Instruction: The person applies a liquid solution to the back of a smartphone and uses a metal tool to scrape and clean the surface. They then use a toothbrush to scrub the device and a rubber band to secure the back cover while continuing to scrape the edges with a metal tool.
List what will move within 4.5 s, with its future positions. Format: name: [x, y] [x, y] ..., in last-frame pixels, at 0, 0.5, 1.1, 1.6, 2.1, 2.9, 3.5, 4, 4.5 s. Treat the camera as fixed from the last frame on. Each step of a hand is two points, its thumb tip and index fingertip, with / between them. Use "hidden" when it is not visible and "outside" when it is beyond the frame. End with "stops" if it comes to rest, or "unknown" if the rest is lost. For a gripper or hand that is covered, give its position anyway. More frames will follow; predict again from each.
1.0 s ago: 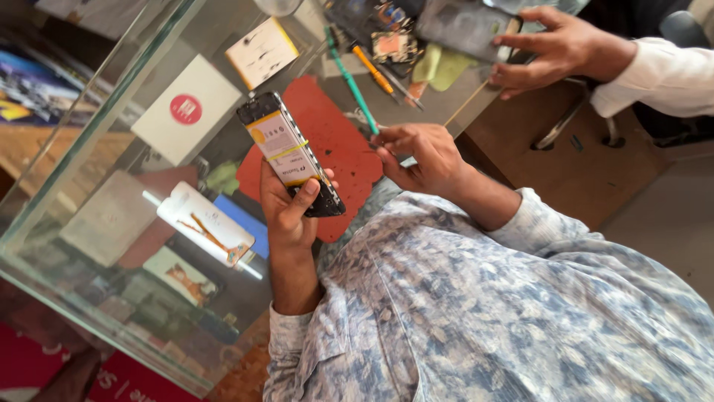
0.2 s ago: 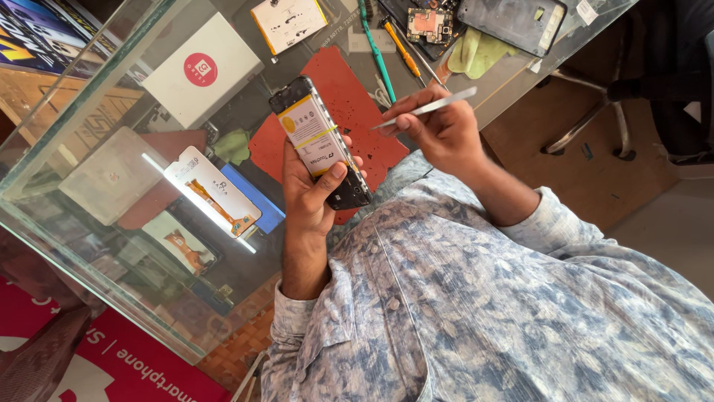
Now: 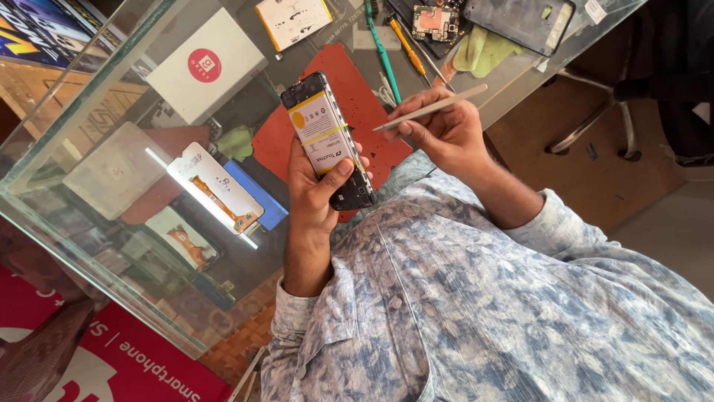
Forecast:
opened smartphone with exposed battery and yellow rubber band: [329, 141] [322, 147] [315, 158] [310, 156] [303, 160] [303, 155] [308, 154] [298, 158] [303, 160]
metal tweezers: [432, 107] [440, 113] [434, 156] [430, 169] [432, 179] [412, 205] [417, 180] [414, 176] [412, 168]
left hand: [349, 161]/[328, 126] [341, 164]/[327, 130] [333, 178]/[317, 136] [328, 176]/[314, 140] [325, 182]/[306, 141] [322, 174]/[309, 143] [328, 177]/[313, 138] [327, 180]/[294, 142] [321, 183]/[295, 143]
right hand: [406, 126]/[410, 112] [411, 140]/[414, 126] [397, 176]/[415, 152] [392, 181]/[411, 162] [394, 184]/[413, 171] [379, 194]/[391, 192] [386, 183]/[407, 170] [388, 179]/[406, 168] [379, 167]/[373, 154]

